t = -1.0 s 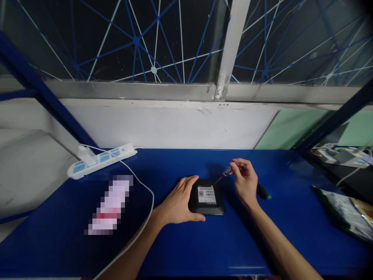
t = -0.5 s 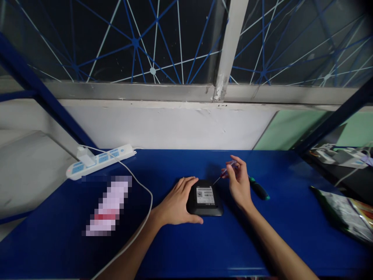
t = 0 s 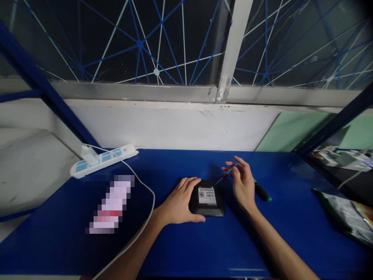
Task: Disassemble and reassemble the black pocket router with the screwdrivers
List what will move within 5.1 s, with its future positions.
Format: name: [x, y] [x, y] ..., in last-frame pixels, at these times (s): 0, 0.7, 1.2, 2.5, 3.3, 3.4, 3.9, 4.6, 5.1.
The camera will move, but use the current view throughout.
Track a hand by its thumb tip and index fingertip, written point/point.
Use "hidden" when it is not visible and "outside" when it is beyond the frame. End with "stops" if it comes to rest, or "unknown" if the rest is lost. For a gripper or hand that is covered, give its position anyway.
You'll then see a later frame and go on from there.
small red and blue screwdriver: [226, 173] [226, 175] [226, 174] [227, 182] [228, 185] stops
left hand: [204, 223]/[202, 180] [203, 224]/[201, 181] [203, 222]/[202, 180] [201, 214]/[200, 177] stops
right hand: [235, 166]/[235, 157] [236, 167]/[233, 159] [234, 166]/[233, 159] [227, 170]/[229, 163] [236, 174]/[232, 167] [235, 175]/[232, 170] [235, 173]/[231, 167] [239, 174]/[232, 167] [240, 175]/[230, 169]

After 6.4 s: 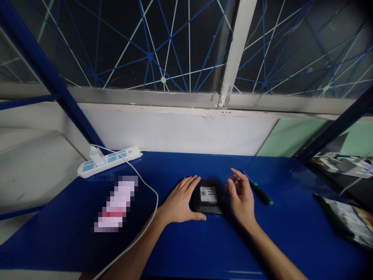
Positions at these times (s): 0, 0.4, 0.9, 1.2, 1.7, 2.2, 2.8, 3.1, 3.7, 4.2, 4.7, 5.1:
small red and blue screwdriver: [228, 189] [210, 179] [208, 183] [209, 185] [208, 186] [207, 186] [208, 185] [208, 186] [208, 187] [207, 184] [206, 184] [227, 186]
right hand: [229, 181]/[231, 170] [216, 169]/[220, 159] [210, 177]/[214, 167] [210, 178]/[214, 172] [211, 177]/[212, 171] [211, 178]/[211, 170] [214, 177]/[212, 169] [210, 178]/[209, 171] [210, 178]/[208, 170] [213, 177]/[211, 166] [210, 177]/[210, 167] [223, 173]/[225, 167]

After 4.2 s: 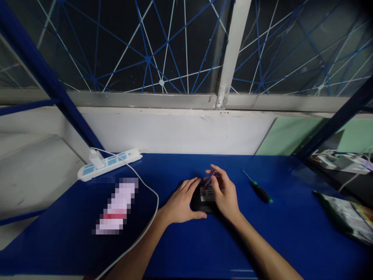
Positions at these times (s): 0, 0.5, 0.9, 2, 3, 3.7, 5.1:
small red and blue screwdriver: [207, 184] [207, 184] [228, 186] [228, 190] stops
green and black screwdriver: [261, 192] [261, 192] [261, 192] [269, 184] [257, 191] [246, 185] [258, 205]
right hand: [213, 177]/[211, 166] [210, 177]/[210, 167] [224, 173]/[225, 167] [268, 185]/[273, 181] [262, 186]/[266, 181] [244, 183]/[249, 176] [263, 201]/[265, 201]

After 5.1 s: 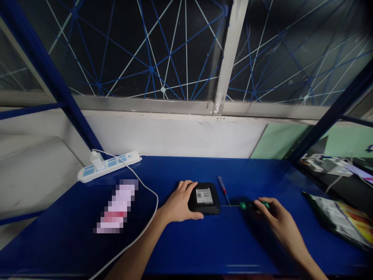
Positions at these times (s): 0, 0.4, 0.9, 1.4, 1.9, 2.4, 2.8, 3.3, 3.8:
green and black screwdriver: [252, 205] [248, 209] [248, 205] [246, 203] [257, 191] [243, 185] [228, 178] stops
right hand: [256, 202]/[259, 202] [252, 208]/[256, 205] [249, 205]/[252, 200] [247, 203]/[249, 198] [261, 190]/[261, 191] [241, 184]/[247, 179] [207, 183]/[208, 181] [208, 179]/[212, 187] [202, 196]/[203, 183]

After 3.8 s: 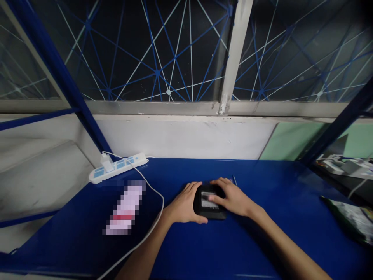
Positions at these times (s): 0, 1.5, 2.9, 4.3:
black router shell with white label: [210, 201] [216, 192] [221, 189] [215, 187]
left hand: [205, 226]/[203, 183] [192, 218]/[190, 180] [218, 206]/[218, 169] [210, 202]/[210, 168]
right hand: [209, 199]/[210, 186] [220, 210]/[217, 173] [220, 213]/[222, 169] [220, 204]/[220, 169]

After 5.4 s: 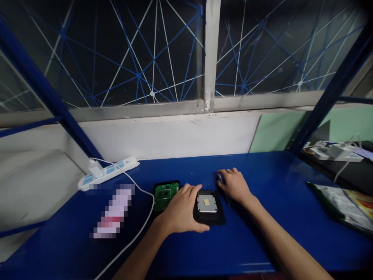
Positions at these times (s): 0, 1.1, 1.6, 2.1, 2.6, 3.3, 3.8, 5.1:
small red and blue screwdriver: [222, 181] [219, 176] [219, 177] [220, 176] [219, 177] [215, 180] [213, 181] [216, 182]
right hand: [220, 180]/[217, 173] [215, 176]/[216, 166] [215, 177]/[217, 167] [215, 176]/[217, 165] [214, 176]/[216, 165] [213, 176]/[217, 172] [211, 176]/[212, 173] [212, 182]/[211, 174]

